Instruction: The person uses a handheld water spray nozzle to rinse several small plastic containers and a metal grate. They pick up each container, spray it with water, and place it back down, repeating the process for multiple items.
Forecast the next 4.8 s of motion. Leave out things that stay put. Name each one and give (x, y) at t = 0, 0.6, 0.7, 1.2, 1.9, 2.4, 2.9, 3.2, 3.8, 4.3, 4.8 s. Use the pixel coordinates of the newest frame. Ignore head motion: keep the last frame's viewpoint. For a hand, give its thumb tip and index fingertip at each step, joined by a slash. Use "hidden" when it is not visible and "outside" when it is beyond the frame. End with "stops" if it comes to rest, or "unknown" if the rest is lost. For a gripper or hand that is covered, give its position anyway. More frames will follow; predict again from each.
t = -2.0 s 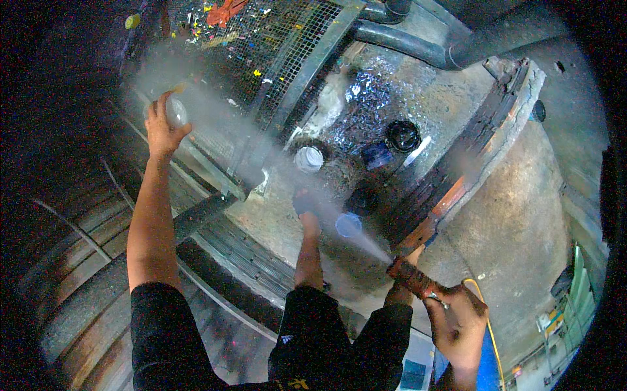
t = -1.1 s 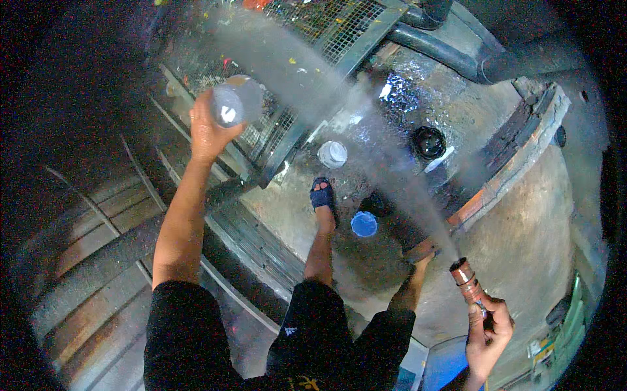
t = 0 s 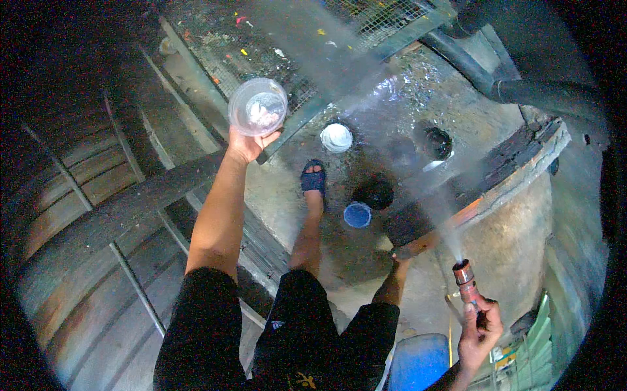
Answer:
red water spray nozzle with hose: (467, 286) (468, 292) (467, 292) (471, 294) (473, 296) (476, 320) (475, 328) (473, 329) (480, 319) (479, 313) (476, 314)
clear plastic container with yellow label: (258, 108) (276, 80) (278, 84) (275, 84) (272, 84) (272, 83) (272, 83) (272, 83) (272, 83) (289, 79) (274, 64)
left hand: (240, 105)/(266, 105) (277, 90)/(275, 76) (280, 95)/(279, 81) (282, 92)/(280, 86) (283, 77)/(280, 77) (272, 41)/(271, 44) (301, 16)/(295, 14) (303, 10)/(301, 15) (254, 55)/(236, 49) (267, 63)/(267, 70) (274, 68)/(242, 49)
right hand: (471, 306)/(474, 301) (469, 312)/(472, 309) (470, 312)/(473, 308) (472, 312)/(474, 312) (474, 313)/(478, 307) (478, 334)/(483, 327) (476, 340)/(483, 335) (473, 341)/(479, 339) (481, 333)/(488, 327) (479, 328)/(483, 325) (477, 328)/(481, 325)

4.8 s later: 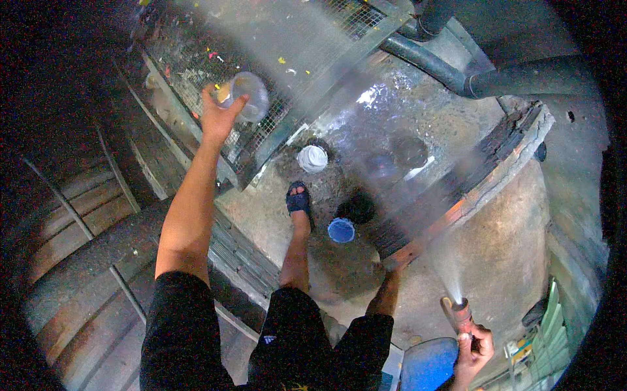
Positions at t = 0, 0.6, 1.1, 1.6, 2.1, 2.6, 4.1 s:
red water spray nozzle with hose: (462, 319) (426, 309) (392, 246) (377, 214) (371, 209) (368, 212) (439, 303)
clear plastic container with yellow label: (243, 97) (222, 105) (220, 104) (224, 103) (223, 103) (224, 101) (227, 110)
left hand: (243, 101)/(213, 85) (238, 119)/(213, 94) (233, 119)/(212, 93) (233, 120)/(216, 91) (234, 120)/(218, 90) (233, 118)/(216, 89) (228, 108)/(206, 101)
right hand: (464, 333)/(470, 330) (432, 324)/(437, 320) (411, 265)/(413, 257) (393, 232)/(397, 224) (384, 222)/(387, 216) (382, 227)/(387, 221) (442, 319)/(450, 315)

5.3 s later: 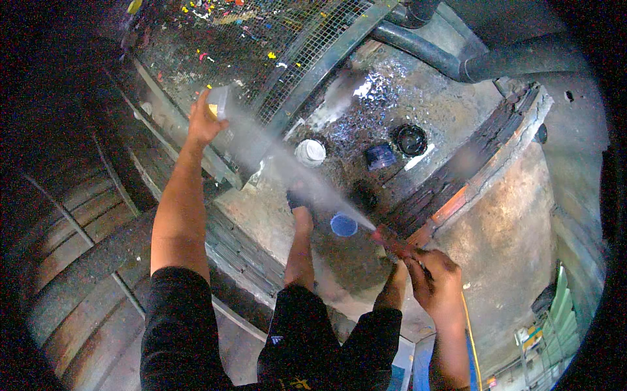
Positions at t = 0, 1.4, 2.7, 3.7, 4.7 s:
red water spray nozzle with hose: (395, 245) (359, 216) (447, 265) (438, 290) (360, 204)
clear plastic container with yellow label: (218, 103) (219, 100) (177, 89) (238, 113) (232, 113)
left hand: (226, 122)/(210, 90) (229, 116)/(206, 93) (191, 111)/(200, 81) (225, 100)/(217, 96) (232, 103)/(221, 96)
right hand: (414, 262)/(417, 256) (374, 233)/(378, 226) (456, 286)/(461, 281) (443, 307)/(448, 303) (381, 218)/(385, 212)

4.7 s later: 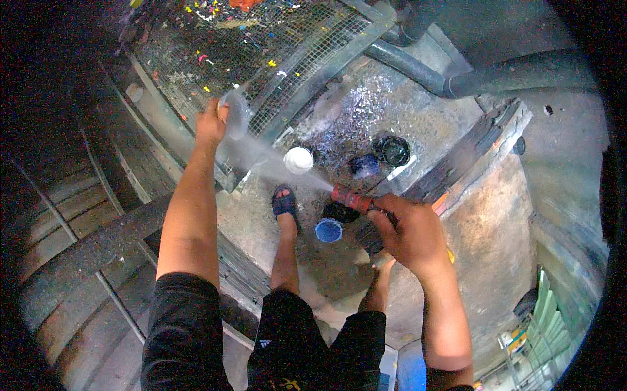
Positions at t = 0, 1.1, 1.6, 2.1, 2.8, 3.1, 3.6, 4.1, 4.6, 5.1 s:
red water spray nozzle with hose: (357, 201) (433, 291) (489, 310) (490, 323) (507, 315) (468, 381) outside outside (482, 362) (505, 271)
clear plastic container with yellow label: (232, 114) hidden (398, 167) (473, 260) (452, 236) stops
left hand: (227, 106)/(217, 98) (176, 97)/(168, 80) (397, 195)/(404, 159) (471, 255)/(463, 240) (253, 239)/(247, 240) (211, 275)/(210, 270) (207, 284)/(209, 282) (215, 283)/(215, 280) (284, 213)/(276, 204) (311, 177)/(287, 162)
right hand: (376, 214)/(379, 209) (447, 304)/(451, 298) (487, 324)/(492, 324) (487, 336)/(492, 333) (505, 328)/(505, 320) outside/(463, 390) outside outside (472, 378)/(475, 369) (496, 285)/(495, 281)

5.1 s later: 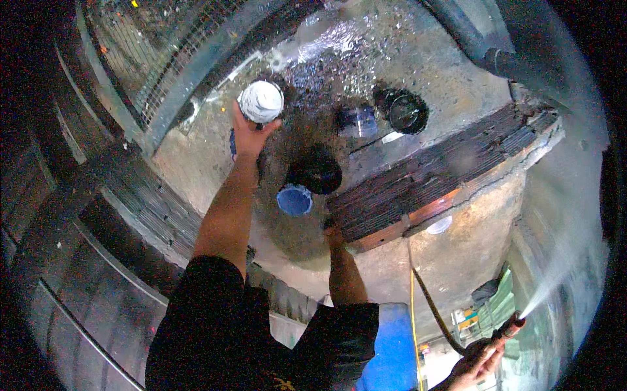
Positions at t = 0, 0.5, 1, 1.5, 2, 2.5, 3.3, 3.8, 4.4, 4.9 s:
red water spray nozzle with hose: (506, 330) (496, 327) (495, 326) (486, 340) (449, 372) (408, 385) (276, 382) (169, 246) (205, 315) (204, 300)
black jar with white paint residue: (261, 103) (268, 104) (272, 105) (320, 122) (141, 14) (153, 28) (155, 27) (166, 15) (140, 22) (138, 27)
left hand: (275, 125)/(243, 102) (251, 106)/(243, 104) (275, 122)/(243, 88) (307, 149)/(301, 77) (165, 36)/outside (197, 25)/outside (168, 52)/(149, 7) (174, 57)/outside (149, 40)/outside (136, 30)/(151, 9)
right hand: (492, 345)/(491, 336) (486, 339)/(486, 333) (481, 339)/(484, 331) (477, 354)/(481, 343) (444, 388)/(459, 378) outside/(428, 390) outside/(376, 381) (266, 367)/(288, 262) (273, 371)/(279, 325) (272, 358)/(288, 302)

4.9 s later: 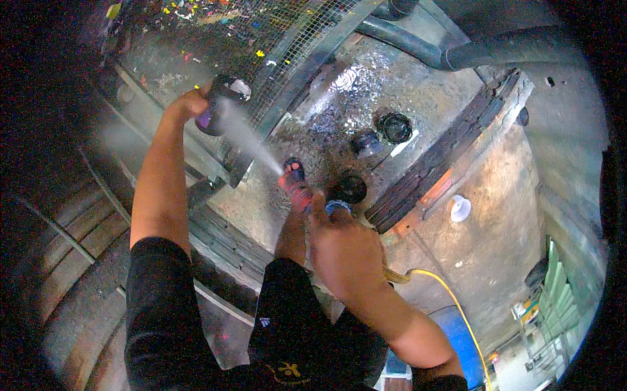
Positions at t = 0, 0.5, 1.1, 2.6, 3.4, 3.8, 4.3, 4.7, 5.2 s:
red water spray nozzle with hose: (299, 193) (320, 180) (313, 175) (308, 166) (295, 164) (296, 165) (291, 169) stops
black jar with white paint residue: (221, 104) (225, 104) (225, 112) (224, 108) (214, 112) (218, 126) (217, 123) (216, 122) (213, 118)
left hand: (216, 105)/(220, 90) (235, 120)/(227, 80) (235, 121)/(231, 96) (238, 117)/(224, 89) (228, 121)/(211, 92) (227, 131)/(222, 103) stops
right hand: (325, 227)/(327, 190) (337, 216)/(342, 185) (328, 211)/(334, 179) (320, 195)/(324, 179) (304, 192)/(308, 183) (302, 193)/(306, 184) (298, 193)/(298, 184) (294, 192)/(295, 180) (300, 195)/(302, 183)

